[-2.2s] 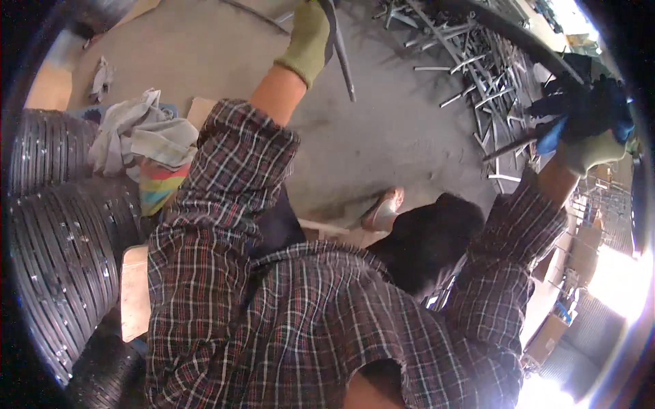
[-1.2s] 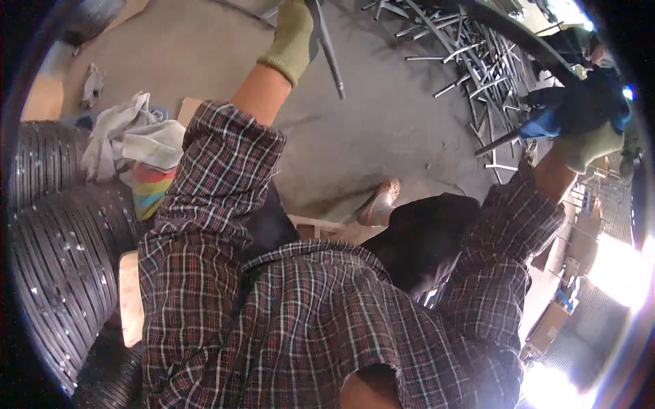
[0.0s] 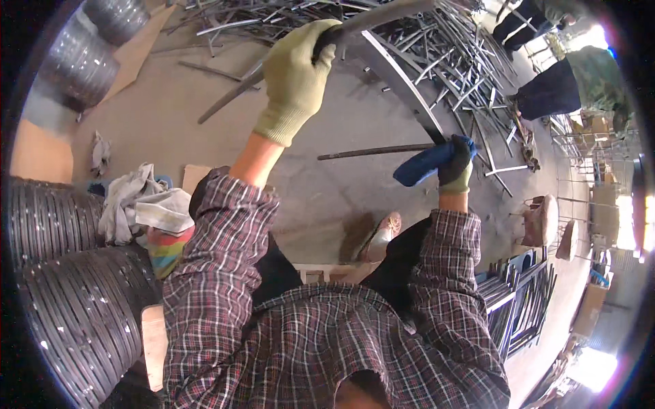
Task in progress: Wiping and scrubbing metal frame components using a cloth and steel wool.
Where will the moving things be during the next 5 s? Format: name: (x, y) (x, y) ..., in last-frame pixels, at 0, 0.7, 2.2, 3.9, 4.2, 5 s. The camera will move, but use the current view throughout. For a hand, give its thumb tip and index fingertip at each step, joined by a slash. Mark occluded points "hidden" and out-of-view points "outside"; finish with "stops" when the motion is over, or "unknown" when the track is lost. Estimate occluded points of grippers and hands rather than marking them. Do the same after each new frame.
H-shaped metal tube frame: (401, 84) (383, 82) (371, 39) (396, 107) (399, 115) (440, 183)
blue cloth: (430, 164) (432, 160) (535, 111) (490, 158) (449, 143) (446, 143)
left hand: (332, 43)/(333, 26) (295, 40)/(299, 14) (226, 47)/(245, 40) (457, 172)/(469, 169) (462, 215)/(472, 217) (421, 192)/(430, 198)
right hand: (457, 142)/(455, 140) (455, 136)/(455, 137) (545, 69)/(548, 58) (497, 130)/(500, 114) (423, 115)/(458, 91) (422, 107)/(449, 87)

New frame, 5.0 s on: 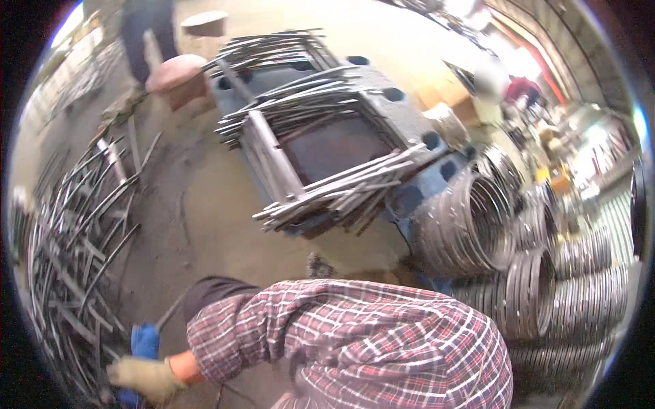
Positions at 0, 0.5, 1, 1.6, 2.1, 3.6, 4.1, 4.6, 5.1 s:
H-shaped metal tube frame: (170, 311) (137, 378) (152, 387) (158, 371) (163, 405) outside (164, 407) (172, 408) outside
blue cloth: (141, 353) (126, 295) (126, 301) (128, 298) (133, 330) (177, 348) (168, 338) (164, 337) (157, 354)
left hand: (188, 296)/(188, 287) outside outside outside outside outside outside outside outside
right hand: (143, 402)/(113, 387) (105, 287)/(106, 288) (109, 304)/(109, 301) (106, 292)/(105, 287) (114, 324)/(110, 318) (151, 329)/(153, 328) (149, 329)/(151, 327) (145, 329)/(143, 326) (139, 346)/(134, 343)

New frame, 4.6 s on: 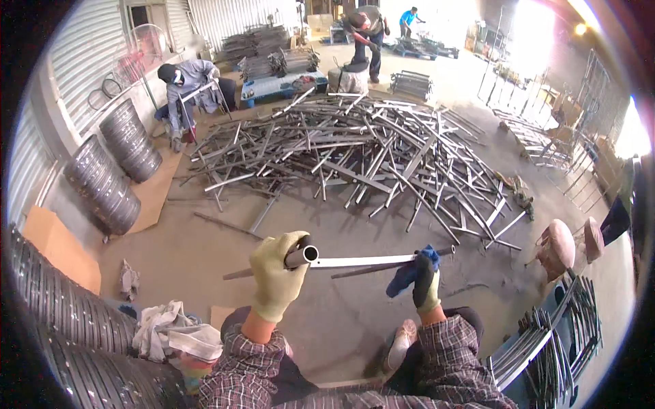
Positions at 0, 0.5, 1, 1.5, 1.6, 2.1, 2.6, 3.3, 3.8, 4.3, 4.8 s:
H-shaped metal tube frame: (363, 262) (333, 256) (334, 253) (354, 247) (359, 247) (376, 232) (364, 239) (373, 237) (355, 230) (363, 238) (357, 236)
blue cloth: (411, 272) (395, 260) (396, 259) (403, 263) (404, 263) (419, 260) (414, 264) (416, 267) (409, 264) (408, 269) (401, 275)
left hand: (306, 243)/(302, 231) (266, 248)/(264, 240) (261, 244)/(260, 236) (297, 246)/(270, 214) (301, 247)/(277, 214) (308, 235)/(302, 221) (300, 230)/(298, 217) (301, 230)/(298, 213) (288, 227)/(281, 210) (297, 234)/(292, 216) (283, 232)/(286, 225)
right hand: (422, 256)/(421, 254) (408, 246)/(407, 240) (405, 246)/(405, 241) (417, 243)/(418, 240) (423, 242)/(423, 239) (439, 241)/(436, 239) (436, 247)/(436, 244) (431, 251)/(428, 247) (422, 249)/(419, 247) (428, 249)/(424, 247) (407, 257)/(408, 253)

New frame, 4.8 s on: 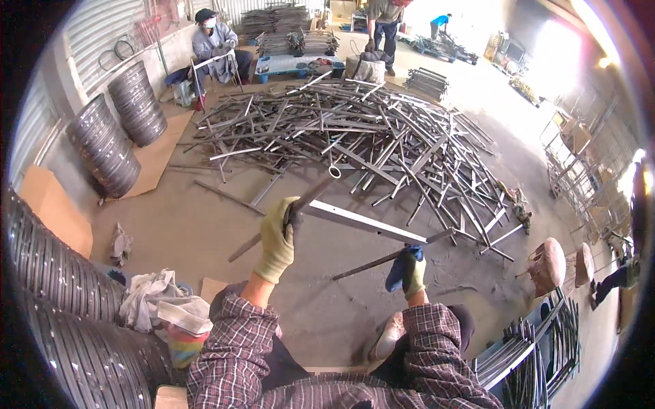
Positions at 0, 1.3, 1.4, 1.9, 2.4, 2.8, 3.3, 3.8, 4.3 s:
H-shaped metal tube frame: (366, 223) (331, 195) (339, 205) (378, 233) (400, 223) (384, 229) (376, 230) (377, 232) (371, 234)
blue cloth: (401, 268) (421, 226) (402, 245) (373, 297) (387, 282) (393, 279) (391, 282) stops
left hand: (297, 210)/(300, 203) (210, 201)/(228, 198) (218, 199)/(238, 195) (349, 193)/(341, 175) (374, 187)/(368, 164) (339, 192)/(334, 177) (332, 195)/(328, 180) (323, 204)/(317, 184) (325, 201)/(316, 183)
right hand: (409, 251)/(411, 247) (433, 204)/(440, 193) (424, 221)/(425, 217) (403, 264)/(401, 267) (409, 256)/(407, 262) (402, 258)/(402, 260) stops

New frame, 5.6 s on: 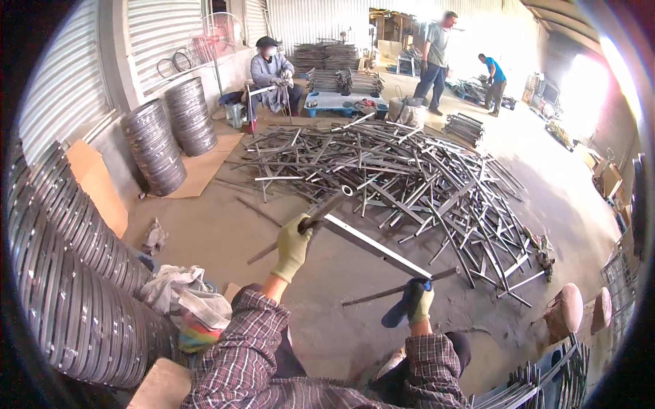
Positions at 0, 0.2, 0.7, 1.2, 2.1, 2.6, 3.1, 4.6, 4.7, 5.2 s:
H-shaped metal tube frame: (377, 248) (374, 240) (388, 257) stops
blue cloth: (402, 305) (413, 292) (411, 303) stops
left hand: (314, 225)/(311, 219) (299, 224)/(302, 224) (316, 237)/(317, 230) (332, 239)/(327, 232) stops
right hand: (419, 280)/(418, 279) (423, 272)/(428, 270) (429, 281)/(432, 279) stops

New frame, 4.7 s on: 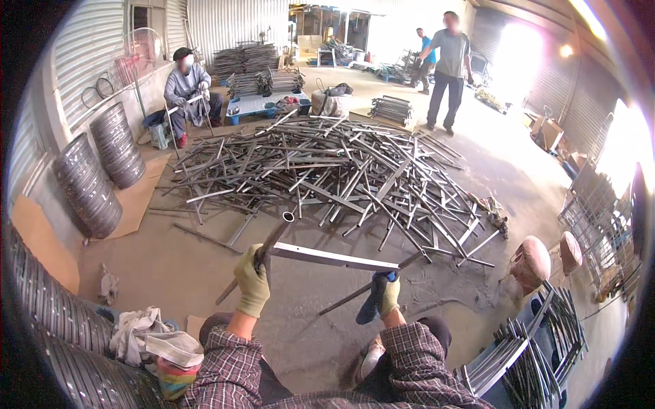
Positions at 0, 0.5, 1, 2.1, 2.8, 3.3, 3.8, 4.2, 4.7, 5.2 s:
H-shaped metal tube frame: (336, 260) (336, 260) (336, 260) (326, 250) (271, 203) (355, 193) (403, 191) (363, 228) (273, 218) (278, 243)
blue cloth: (372, 299) (374, 300) (373, 299) (386, 279) (363, 178) (382, 282) (389, 274) (417, 283) (411, 221) (382, 219)
left hand: (268, 256)/(263, 248) (267, 258)/(263, 248) (267, 258)/(263, 249) (238, 251)/(247, 250) (221, 251)/(229, 238) (202, 167)/(222, 161) (346, 101)/(344, 69) (268, 209)/(256, 182) (207, 256)/(229, 263) (199, 256)/(218, 261)
right hand: (380, 274)/(381, 273) (380, 273)/(385, 271) (381, 273)/(384, 270) (402, 254)/(402, 252) (342, 166)/(352, 143) (419, 254)/(413, 248) (417, 254)/(411, 250) (436, 255)/(433, 253) (420, 174)/(418, 135) (383, 191)/(385, 165)

